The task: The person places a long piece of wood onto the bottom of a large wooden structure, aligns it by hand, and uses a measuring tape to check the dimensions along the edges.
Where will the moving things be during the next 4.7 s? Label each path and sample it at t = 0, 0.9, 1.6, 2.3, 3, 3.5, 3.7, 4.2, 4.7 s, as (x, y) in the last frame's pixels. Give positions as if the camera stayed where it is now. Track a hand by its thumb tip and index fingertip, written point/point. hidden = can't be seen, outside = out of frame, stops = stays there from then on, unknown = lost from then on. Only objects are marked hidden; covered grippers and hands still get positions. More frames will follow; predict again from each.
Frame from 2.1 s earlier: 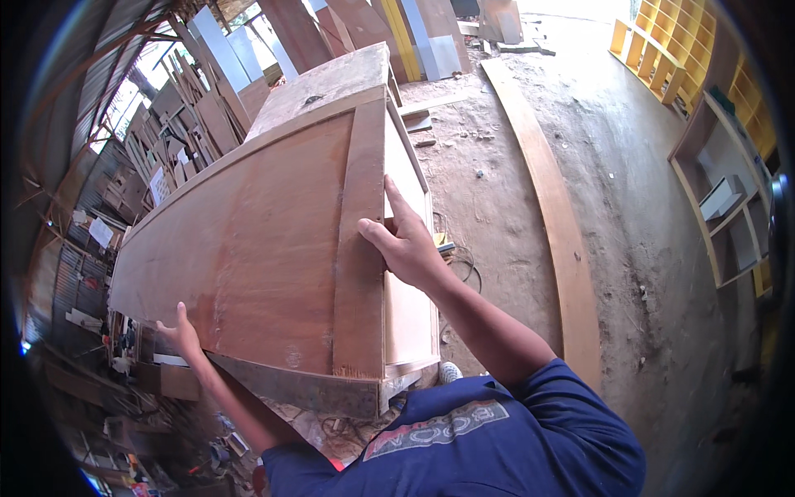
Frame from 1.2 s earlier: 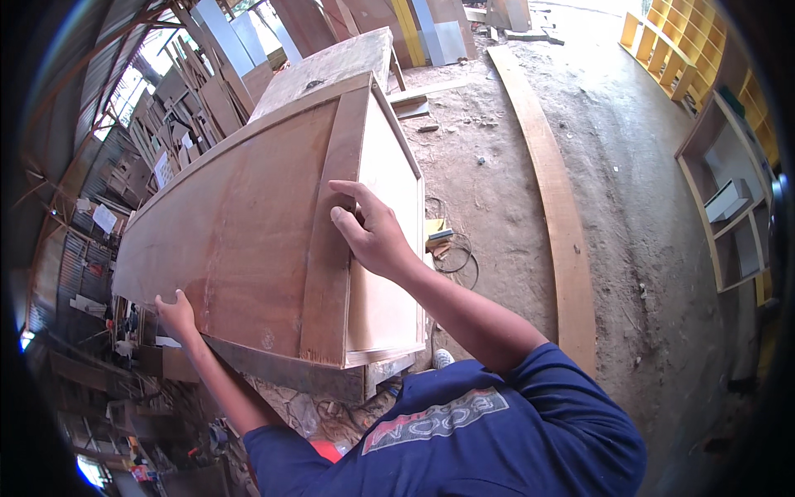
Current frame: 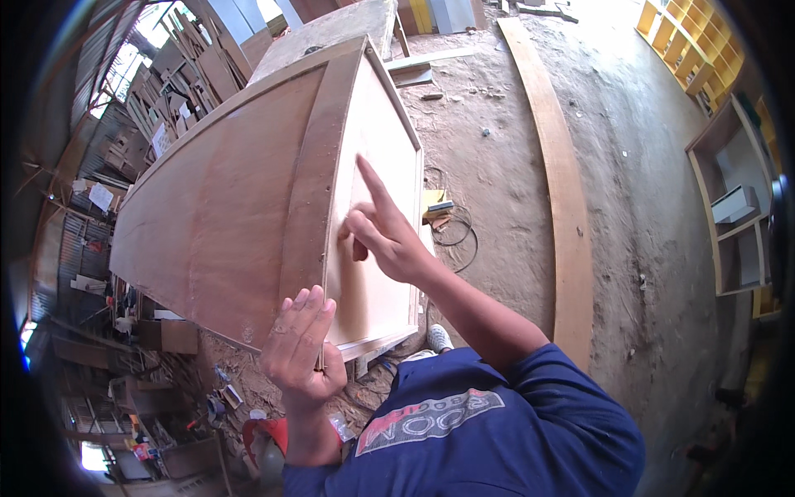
large plywood cabinet: (261, 211) (265, 205) (266, 189) (262, 142) (271, 150) (259, 253) (276, 165) (273, 170) (272, 175)
left hand: (319, 341)/(327, 302) (317, 351)/(324, 314) (324, 358)/(323, 325) (331, 386)/(301, 377) (320, 457)/(295, 452) (314, 469)/(299, 466) (304, 462)/(294, 464) (298, 454)/(291, 453) (302, 469)/(296, 471)
right hand: (352, 215)/(364, 164) (411, 270)/(408, 277) (389, 91)/(397, 79) (380, 65)/(380, 57) (383, 79)/(375, 73) (386, 65)/(376, 64) (383, 79)/(360, 63) (382, 106)/(357, 76) (377, 104)/(356, 72)

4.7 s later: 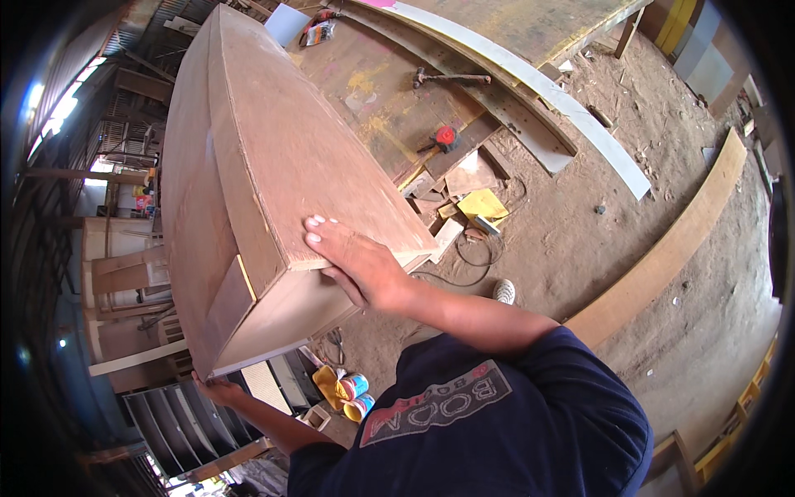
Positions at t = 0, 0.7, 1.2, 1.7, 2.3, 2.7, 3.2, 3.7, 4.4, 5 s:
large plywood cabinet: (255, 193) (228, 239) (203, 291) (196, 292) (198, 286) (191, 292) (192, 282) (176, 326) (165, 312) (166, 311)
left hand: (194, 377)/(194, 370) (198, 381)/(196, 366) (208, 375)/(201, 360) (212, 370)/(202, 358) (212, 371)/(203, 359) (214, 369)/(204, 359) (217, 366)/(203, 357) (221, 368)/(201, 362) (229, 369)/(210, 362) (227, 372)/(200, 358)
right hand: (328, 272)/(308, 234) (294, 279)/(287, 234) (317, 235)/(318, 198) (335, 234)/(304, 206) (334, 230)/(312, 202) (340, 224)/(316, 197) (394, 180)/(375, 144) (224, 362)/(203, 354) (221, 370)/(212, 369) (224, 370)/(213, 369)

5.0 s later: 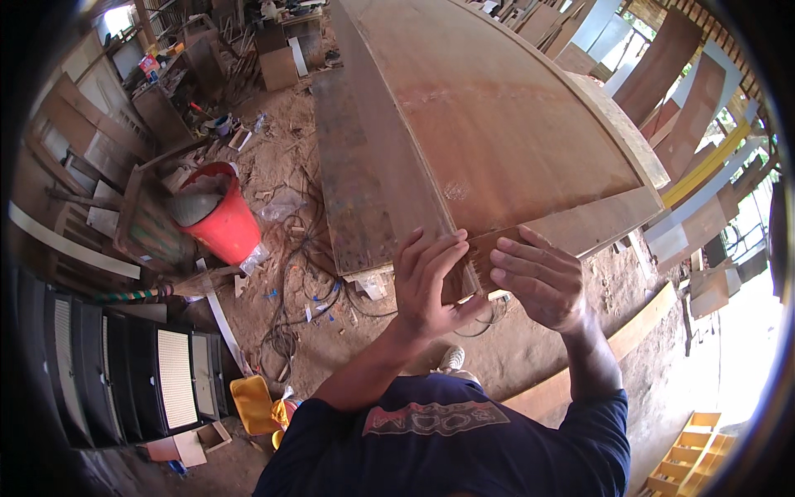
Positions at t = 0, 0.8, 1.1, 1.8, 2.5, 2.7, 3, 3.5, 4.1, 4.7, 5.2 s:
large plywood cabinet: (478, 130) (480, 136) (477, 130) (484, 152) (477, 135) (476, 134) (478, 131) (470, 128) stops
red and black tape measure: hidden hidden hidden hidden (585, 204) (585, 204) (585, 204) (585, 204) (585, 204) (585, 204) (592, 188)
left hand: (490, 289)/(462, 244) (489, 290)/(465, 254) (485, 290)/(461, 252) (454, 293)/(424, 259) (600, 248)/(601, 225) (618, 232)/(621, 209) (611, 229)/(616, 212) (610, 230)/(616, 213) (613, 236)/(618, 220) (627, 229)/(623, 212) (633, 223)/(627, 207)
right hand: (507, 280)/(495, 271) (502, 281)/(492, 274) (498, 281)/(496, 269) (622, 264)/(633, 255) (625, 222)/(635, 207) (621, 224)/(632, 207) (623, 226)/(634, 208) (616, 137)/(612, 135) (609, 138)/(612, 135) (572, 179)/(572, 162) (589, 179)/(577, 178)

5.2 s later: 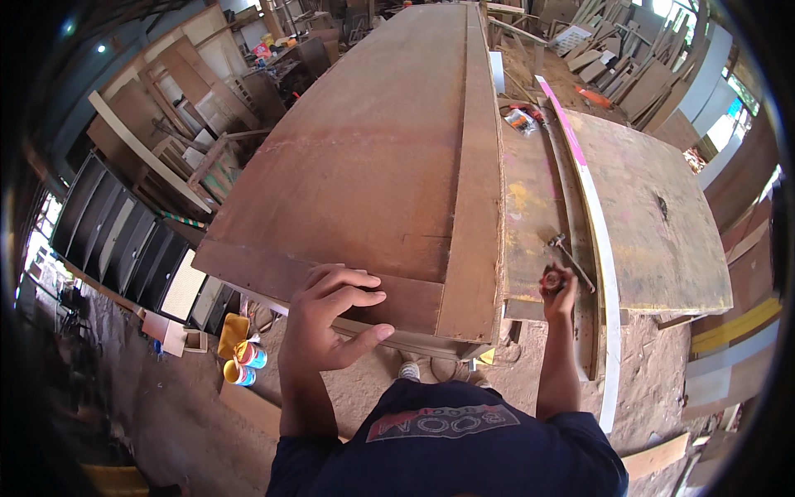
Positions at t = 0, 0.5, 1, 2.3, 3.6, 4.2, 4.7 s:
red and black tape measure: (553, 281) (441, 341) (372, 409) (568, 374) (233, 296) (367, 298) (561, 358)
left hand: (392, 327)/(381, 297) (428, 363)/(437, 308) (382, 416)/(402, 408) (434, 317)/(462, 296) (484, 334)/(489, 330) (453, 340)/(463, 318) (439, 331)/(451, 313)
right hand: (572, 270)/(559, 263) (447, 371)/(451, 328) (368, 461)/(367, 343) (578, 320)/(583, 322) (288, 269)/(311, 272) (413, 257)/(446, 253) (551, 321)/(566, 315)

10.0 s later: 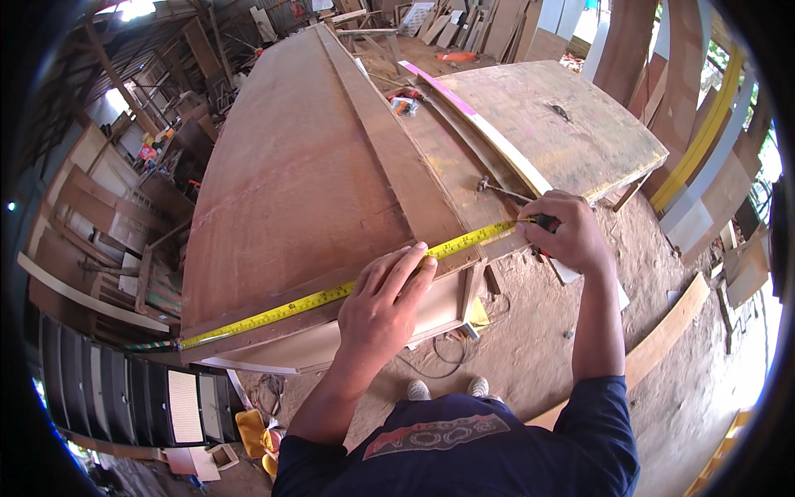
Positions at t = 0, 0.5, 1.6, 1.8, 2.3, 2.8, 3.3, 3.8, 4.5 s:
large plywood cabinet: (313, 195) (313, 195) (313, 195) (313, 195) (313, 195) (313, 195) (313, 195) (313, 195) (316, 211)
red and black tape measure: (544, 226) (544, 226) (550, 239) (548, 242) (539, 274) (511, 355) (457, 452) (274, 415) (216, 378)
left hand: (421, 287)/(431, 263) (423, 287)/(431, 263) (436, 290)/(438, 247) (440, 294)/(437, 246) (455, 332)/(461, 297) (207, 407)/(206, 404) (193, 305)/(194, 293) (205, 330)/(201, 304) (210, 322)/(201, 300)
right hand: (525, 230)/(525, 215) (524, 228)/(528, 216) (529, 230)/(532, 218) (529, 228)/(532, 224) (519, 256)/(522, 250) (514, 313)/(507, 325) (479, 435)/(468, 428) (284, 404)/(287, 395) (214, 356)/(230, 344)

